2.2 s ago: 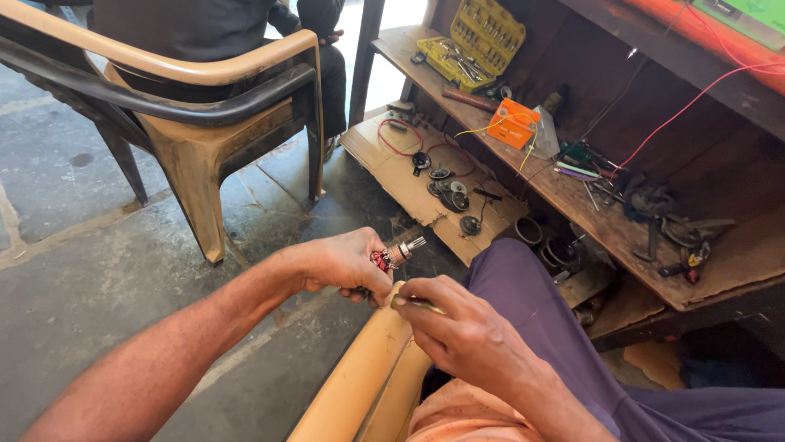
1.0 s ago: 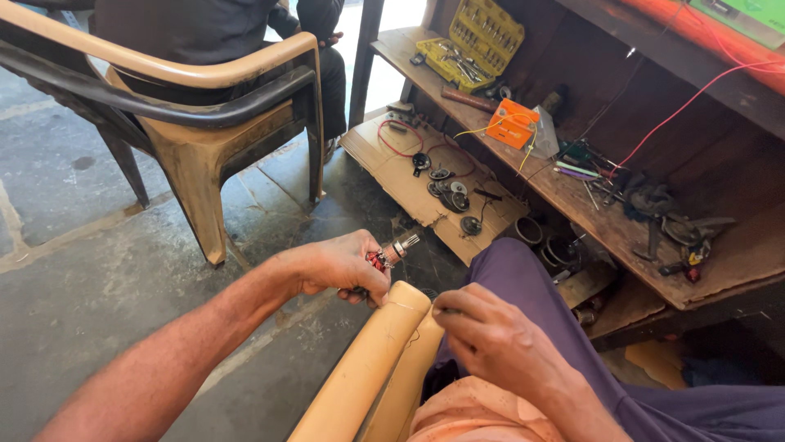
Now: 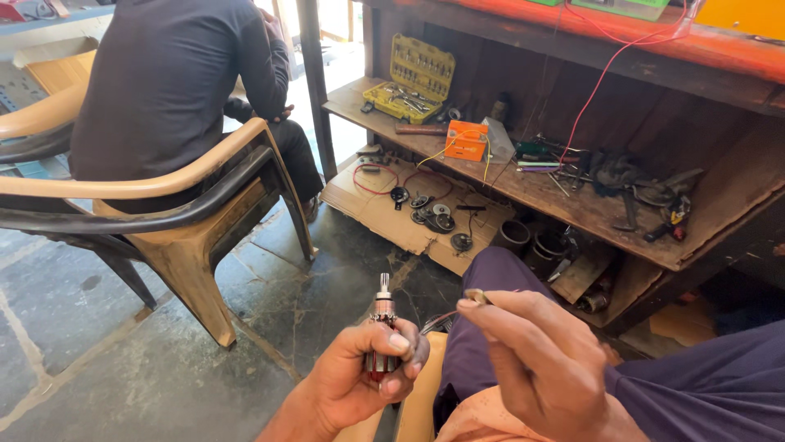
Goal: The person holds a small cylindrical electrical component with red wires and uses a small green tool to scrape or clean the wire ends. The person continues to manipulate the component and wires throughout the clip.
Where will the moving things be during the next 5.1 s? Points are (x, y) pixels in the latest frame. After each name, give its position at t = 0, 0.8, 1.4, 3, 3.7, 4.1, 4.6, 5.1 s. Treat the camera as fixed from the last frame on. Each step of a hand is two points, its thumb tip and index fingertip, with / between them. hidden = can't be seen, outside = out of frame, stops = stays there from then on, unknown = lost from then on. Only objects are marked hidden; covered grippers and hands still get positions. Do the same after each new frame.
small motor armature with red windings: (381, 338) (373, 410) hidden hidden hidden hidden (356, 388) (334, 360)
small yellow-green scraper blade: (477, 298) (447, 342) (446, 388) (456, 358) (500, 325) (453, 332) (419, 338) (391, 356)
left hand: (396, 339)/(399, 352) (393, 364)/(396, 343) (409, 349)/(391, 349) (394, 347)/(380, 356) (389, 340)/(389, 354) (388, 350)/(390, 347) (372, 369)/(375, 351) (363, 354)/(360, 336)
right hand: (481, 319)/(477, 301) (441, 378)/(446, 361) (448, 366)/(457, 368) (447, 346)/(449, 344) (462, 337)/(478, 323) (460, 332)/(473, 311) (412, 353)/(406, 322) (402, 360)/(393, 346)

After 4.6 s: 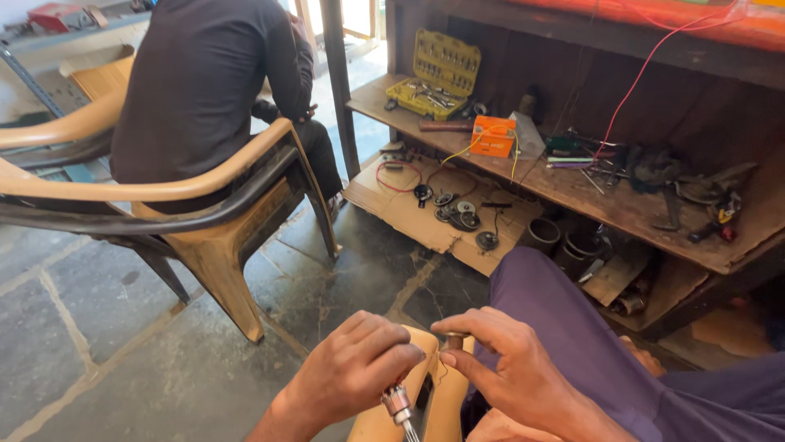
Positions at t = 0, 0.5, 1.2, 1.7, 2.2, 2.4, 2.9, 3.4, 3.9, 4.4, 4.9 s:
small motor armature with red windings: (390, 390) (367, 361) (370, 382) (371, 378) (372, 378) (373, 379) (374, 369) (371, 356) (359, 343) (371, 356) (382, 345)
small yellow-green scraper blade: (454, 343) (424, 359) (402, 355) (410, 359) (413, 359) (405, 355) (417, 354) (417, 353) (460, 320) (464, 373) (505, 305)
left hand: (405, 373)/(409, 355) (396, 356)/(394, 338) (381, 372)/(382, 351) (384, 370)/(383, 352) (384, 369)/(383, 352) (384, 371)/(383, 353) (383, 369)/(381, 352) (387, 366)/(385, 349) (385, 352)/(382, 351) (404, 365)/(404, 368) (418, 346)/(413, 346)
right hand: (446, 357)/(440, 326) (435, 364)/(426, 349) (407, 367)/(408, 349) (426, 380)/(413, 363) (428, 382)/(416, 365) (416, 375)/(409, 357) (433, 375)/(412, 357) (436, 374)/(415, 357) (457, 335)/(451, 305) (452, 363)/(450, 354) (483, 302)/(494, 300)

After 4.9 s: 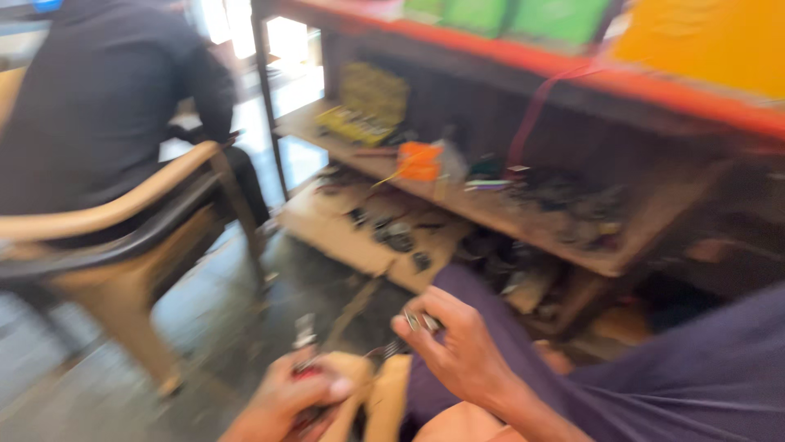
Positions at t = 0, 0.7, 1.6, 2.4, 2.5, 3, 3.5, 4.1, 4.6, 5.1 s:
small motor armature with red windings: (307, 378) hidden (378, 335) (454, 334) (455, 335) (468, 342) (480, 341) (473, 341) stops
small yellow-green scraper blade: (421, 322) (689, 87) hidden (701, 97) stops
left hand: (344, 373)/(339, 374) (405, 339)/(400, 338) (415, 354)/(406, 360) (453, 293)/(475, 321) (453, 296)/(477, 321) (459, 305)/(496, 325) (481, 336)/(505, 327) (468, 360)/(498, 312) (472, 344)/(494, 302) (469, 333)/(495, 303)
right hand: (402, 322)/(413, 318) (704, 80)/(704, 73) (553, 247)/(560, 196) (510, 331)/(515, 314) (512, 326)/(519, 310) (510, 321)/(516, 305) (509, 318)/(516, 305) (501, 327)/(508, 313) (496, 326)/(508, 320) (489, 323)/(500, 317)

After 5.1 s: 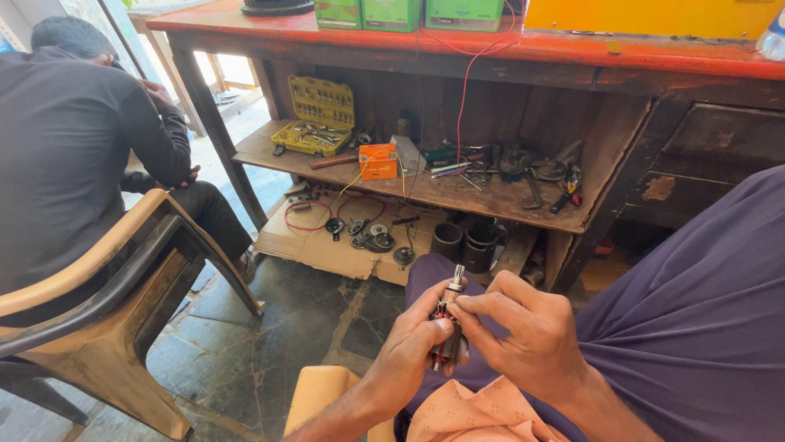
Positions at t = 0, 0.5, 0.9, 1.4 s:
left hand: (443, 320)/(466, 286) (436, 321)/(459, 293) (445, 351)/(450, 270) (446, 353)/(442, 270)
right hand: (457, 307)/(465, 299) (454, 313)/(462, 305) (464, 304)/(472, 296) (472, 334)/(463, 310)

